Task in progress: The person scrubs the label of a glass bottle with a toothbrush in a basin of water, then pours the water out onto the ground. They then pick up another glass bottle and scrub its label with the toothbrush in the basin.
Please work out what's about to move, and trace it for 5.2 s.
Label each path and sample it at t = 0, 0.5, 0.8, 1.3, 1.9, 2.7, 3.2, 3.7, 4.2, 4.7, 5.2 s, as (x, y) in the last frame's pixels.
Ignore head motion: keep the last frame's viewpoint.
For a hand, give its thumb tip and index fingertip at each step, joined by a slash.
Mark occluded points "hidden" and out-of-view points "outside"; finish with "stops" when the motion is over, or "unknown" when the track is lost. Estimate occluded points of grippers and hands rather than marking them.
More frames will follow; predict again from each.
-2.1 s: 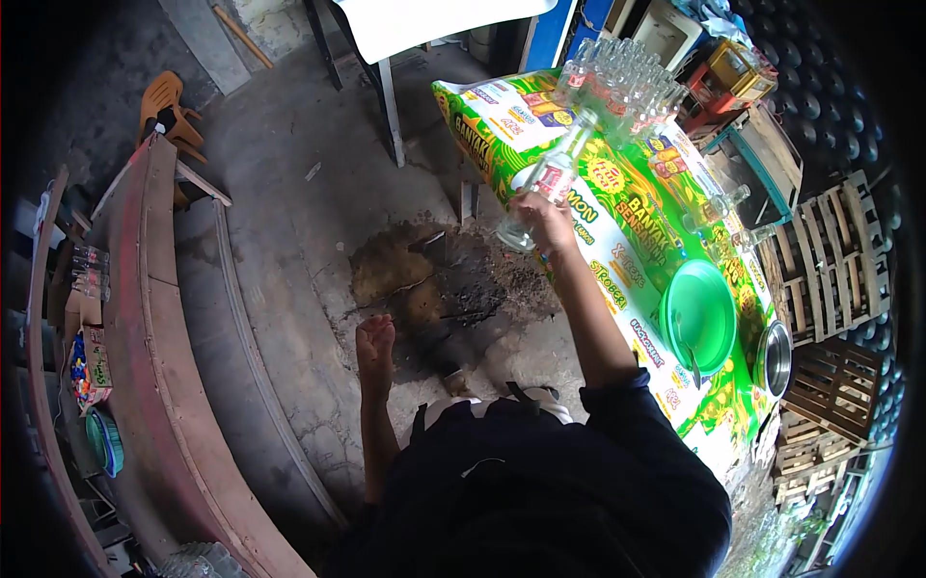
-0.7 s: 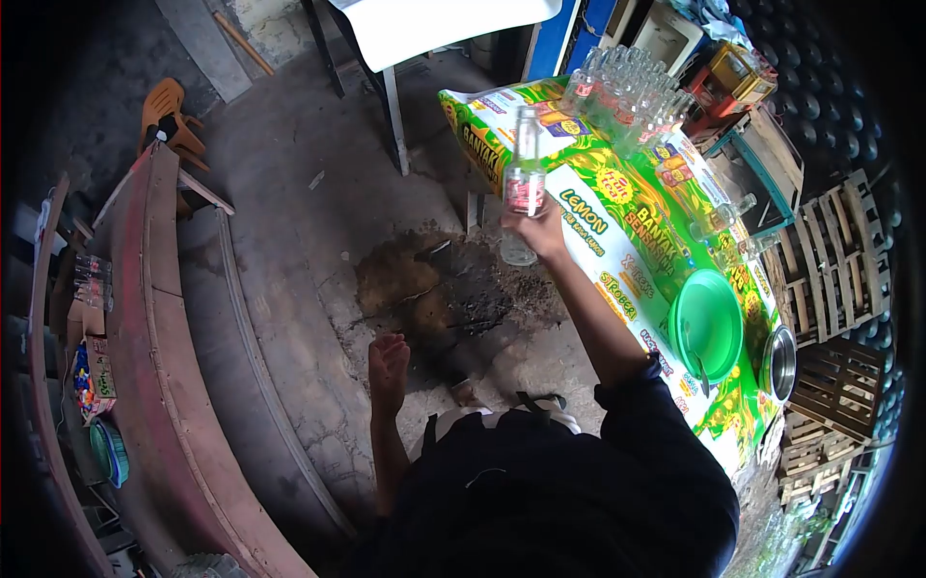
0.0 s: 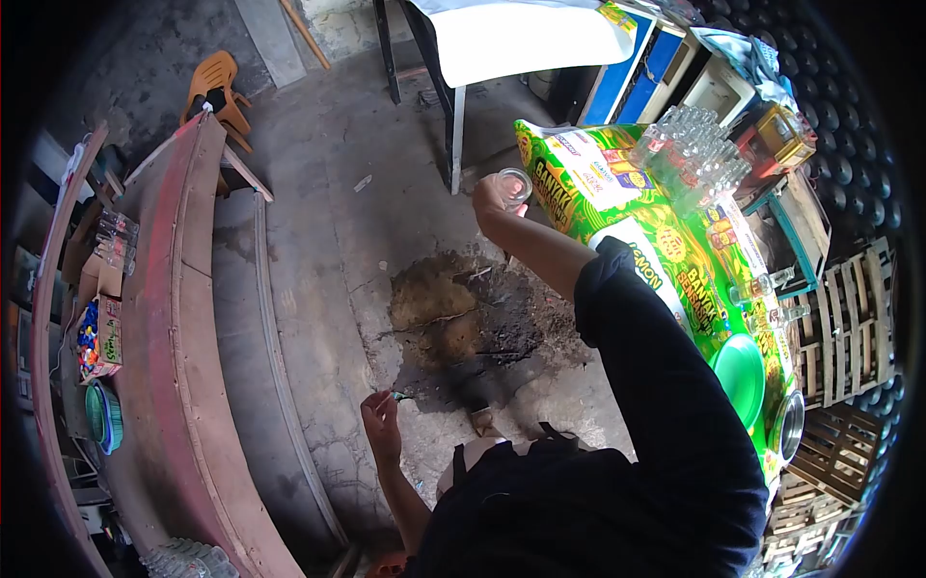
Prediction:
clear glass bottle with red label: (511, 191) (539, 191) (563, 203) (593, 193) (677, 158) (678, 157) (676, 159) (671, 160) (654, 161) (674, 158) (674, 158)
green and white toothbrush: (719, 422) (719, 422) (719, 422) (719, 422) (719, 422) (719, 422) (719, 422) (712, 405) (712, 407) (724, 403) (726, 405)
left hand: (390, 400)/(381, 393) (421, 367)/(411, 359) (467, 334)/(456, 325) (537, 278)/(525, 270) (575, 268)/(566, 259) (626, 277)/(622, 263) (659, 188)/(642, 165) (664, 187)/(645, 163) (647, 184)/(636, 165) (670, 181)/(654, 165) (782, 289)/(777, 272)
right hand: (527, 203)/(512, 197) (553, 204)/(539, 200) (566, 215)/(557, 207) (585, 216)/(582, 205) (650, 170)/(671, 163) (648, 235)/(662, 226) (736, 405)/(746, 401) (721, 418)/(729, 414) (725, 423)/(728, 418) (732, 418)/(736, 415) (735, 424)/(742, 413)

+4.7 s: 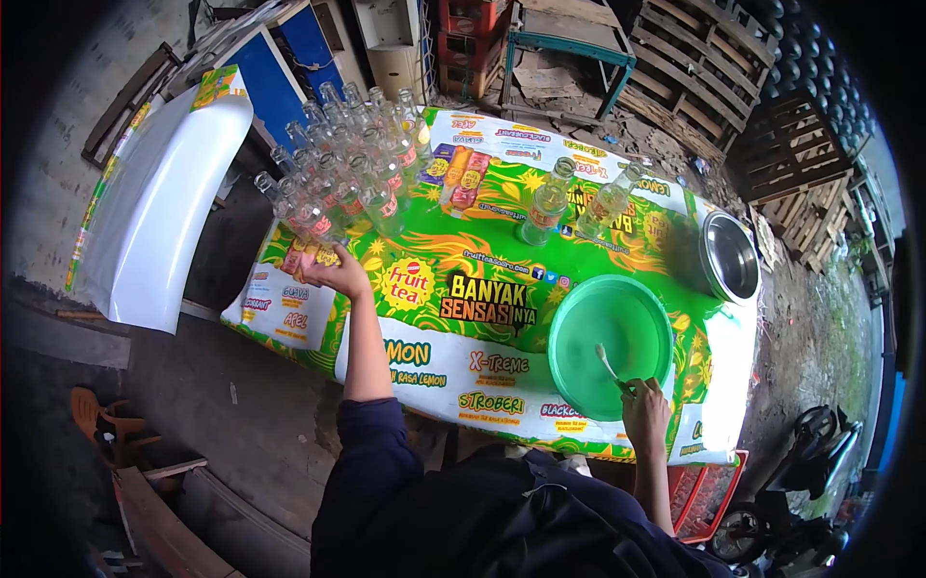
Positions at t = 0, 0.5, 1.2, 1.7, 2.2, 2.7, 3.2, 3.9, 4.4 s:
clear glass bottle with red label: (546, 205) (543, 202) (573, 326) (577, 341) (585, 342) (586, 347) (588, 350) (592, 352) (595, 355)
green and white toothbrush: (613, 370) (627, 387) (671, 374) (663, 362) (651, 341) (662, 345) (629, 356) (633, 365) (619, 375)
left hand: (335, 243)/(305, 254) (575, 186)/(551, 169) (569, 332)/(568, 316) (581, 360)/(560, 339) (584, 375)/(563, 367) (581, 380)/(567, 370) (581, 380)/(569, 369) (581, 379)/(573, 370) (583, 383)/(576, 374)
right hand: (627, 399)/(631, 388) (634, 408)/(634, 388) (665, 395)/(667, 385) (655, 384)/(656, 365) (638, 379)/(643, 349) (653, 368)/(654, 346) (632, 391)/(629, 365) (633, 403)/(633, 375) (626, 415)/(624, 385)

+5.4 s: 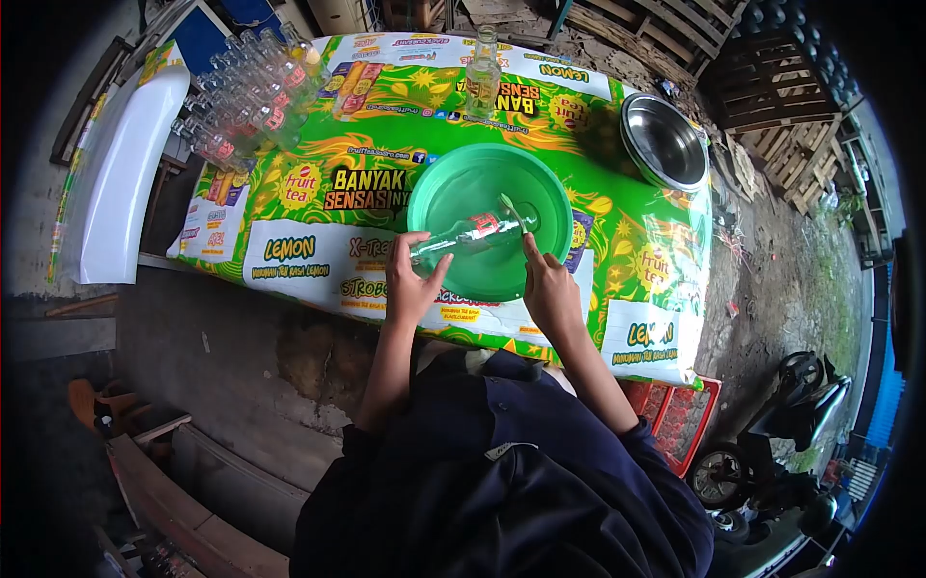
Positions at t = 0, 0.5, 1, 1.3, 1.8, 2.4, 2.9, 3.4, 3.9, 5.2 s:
green and white toothbrush: (517, 218) (487, 229) (506, 229) (501, 222) (505, 222) (478, 237) (490, 219) (507, 212) (500, 207) (497, 237)
left hand: (447, 255)/(427, 238) (445, 252)/(425, 240) (447, 252)/(425, 236) (448, 257)/(427, 244) (450, 251)/(429, 241) (451, 253)/(432, 241) (447, 255)/(425, 239) (450, 254)/(429, 237) (447, 254)/(431, 238) (456, 267)/(431, 257)
right hand: (529, 268)/(528, 233) (513, 286)/(508, 249) (526, 286)/(520, 249) (521, 276)/(516, 241) (528, 275)/(522, 241) (511, 295)/(498, 255) (513, 274)/(505, 238) (526, 267)/(521, 230) (523, 253)/(516, 226) (529, 284)/(516, 251)

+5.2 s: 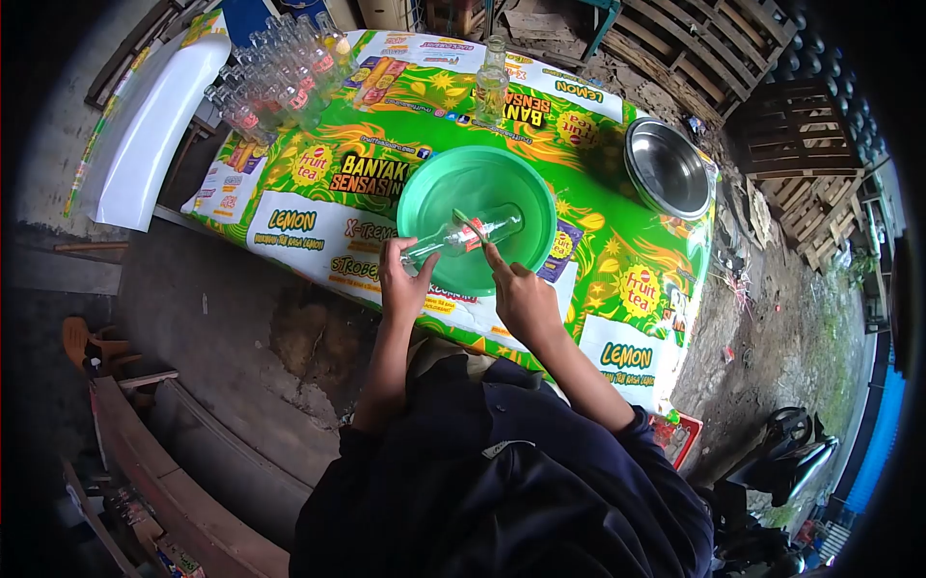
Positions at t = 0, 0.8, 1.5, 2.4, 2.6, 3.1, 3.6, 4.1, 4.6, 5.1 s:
green and white toothbrush: (475, 231) (468, 222) (508, 220) (511, 216) (465, 235) (470, 237) (506, 214) (512, 219) (510, 211) (488, 225)
right hand: (499, 281)/(491, 248) (491, 273)/(484, 239) (525, 268)/(520, 237) (521, 261)/(520, 228) (494, 296)/(483, 255) (496, 296)/(489, 258) (518, 262)/(516, 230) (522, 270)/(522, 236) (518, 248)/(517, 223) (504, 281)/(502, 244)

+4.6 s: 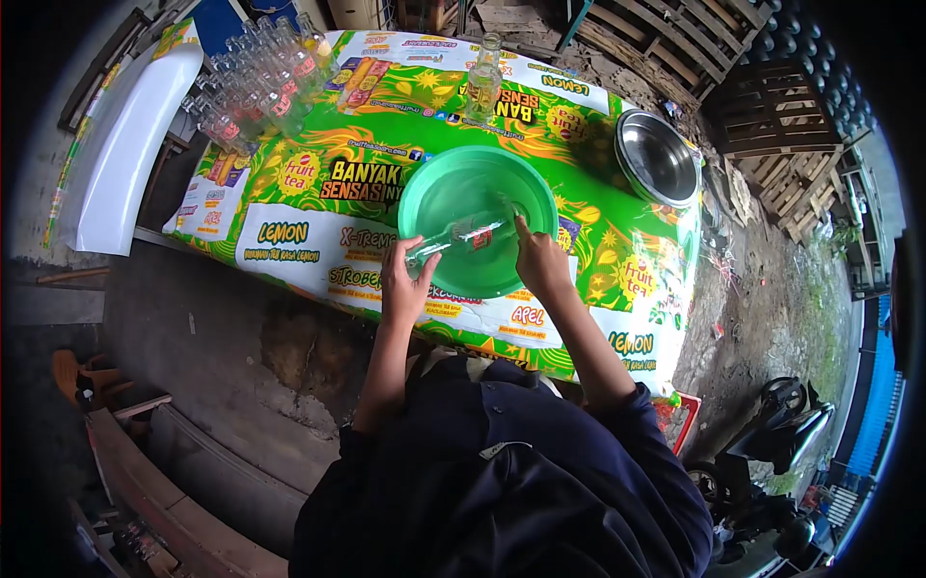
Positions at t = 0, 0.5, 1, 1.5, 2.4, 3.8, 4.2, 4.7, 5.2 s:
clear glass bottle with red label: (467, 234) (470, 236) (470, 236) (473, 237) (484, 216) (440, 241) (455, 236) stops
green and white toothbrush: (512, 211) (495, 227) (476, 230) (480, 234) (502, 154) (531, 230) (494, 236) (501, 213) (501, 216)
left hand: (436, 257)/(420, 240) (435, 261)/(423, 249) (437, 258)/(421, 243) (431, 260)/(423, 253) (459, 215)/(478, 214) (422, 268)/(401, 235) (445, 266)/(418, 235) (446, 268)/(419, 237) (436, 264)/(409, 231)
right hand: (523, 247)/(519, 222) (514, 282)/(509, 245) (505, 283)/(494, 246) (507, 289)/(499, 252) (501, 248)/(518, 206) (549, 270)/(545, 253) (516, 286)/(510, 254) (514, 259)/(510, 228) (523, 259)/(514, 224)

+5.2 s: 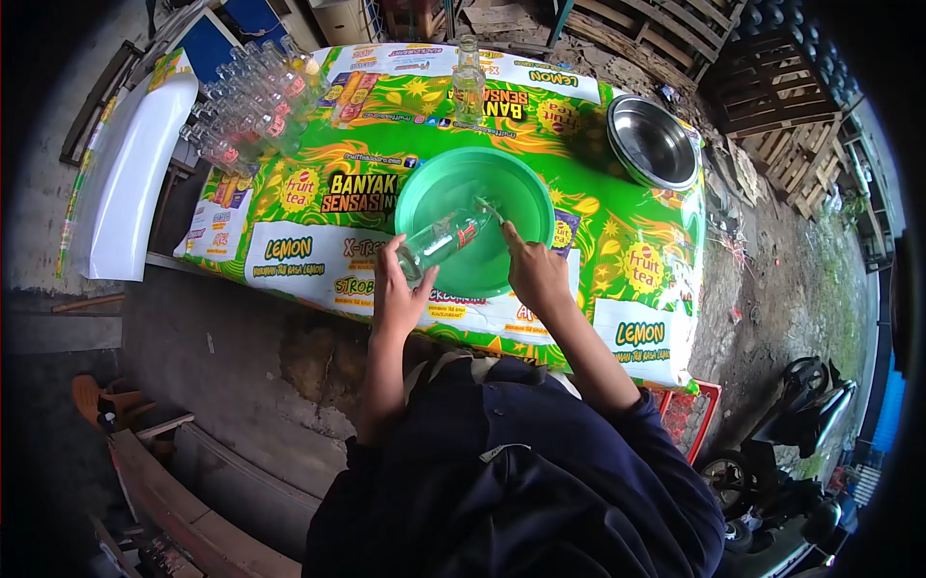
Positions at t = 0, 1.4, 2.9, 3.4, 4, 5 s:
clear glass bottle with red label: (447, 236) (461, 241) (452, 240) (457, 238) (460, 242) (464, 243)
green and white toothbrush: (495, 214) (508, 212) (504, 220) (523, 217) (488, 228) (522, 215)
left hand: (433, 267)/(404, 236) (446, 274)/(425, 243) (438, 266)/(412, 226) (441, 265)/(417, 232) (437, 266)/(416, 235) (443, 275)/(425, 243)
right hand: (520, 256)/(508, 222) (529, 250)/(516, 220) (521, 261)/(514, 230) (538, 252)/(533, 229) (518, 276)/(506, 245) (538, 247)/(532, 223)

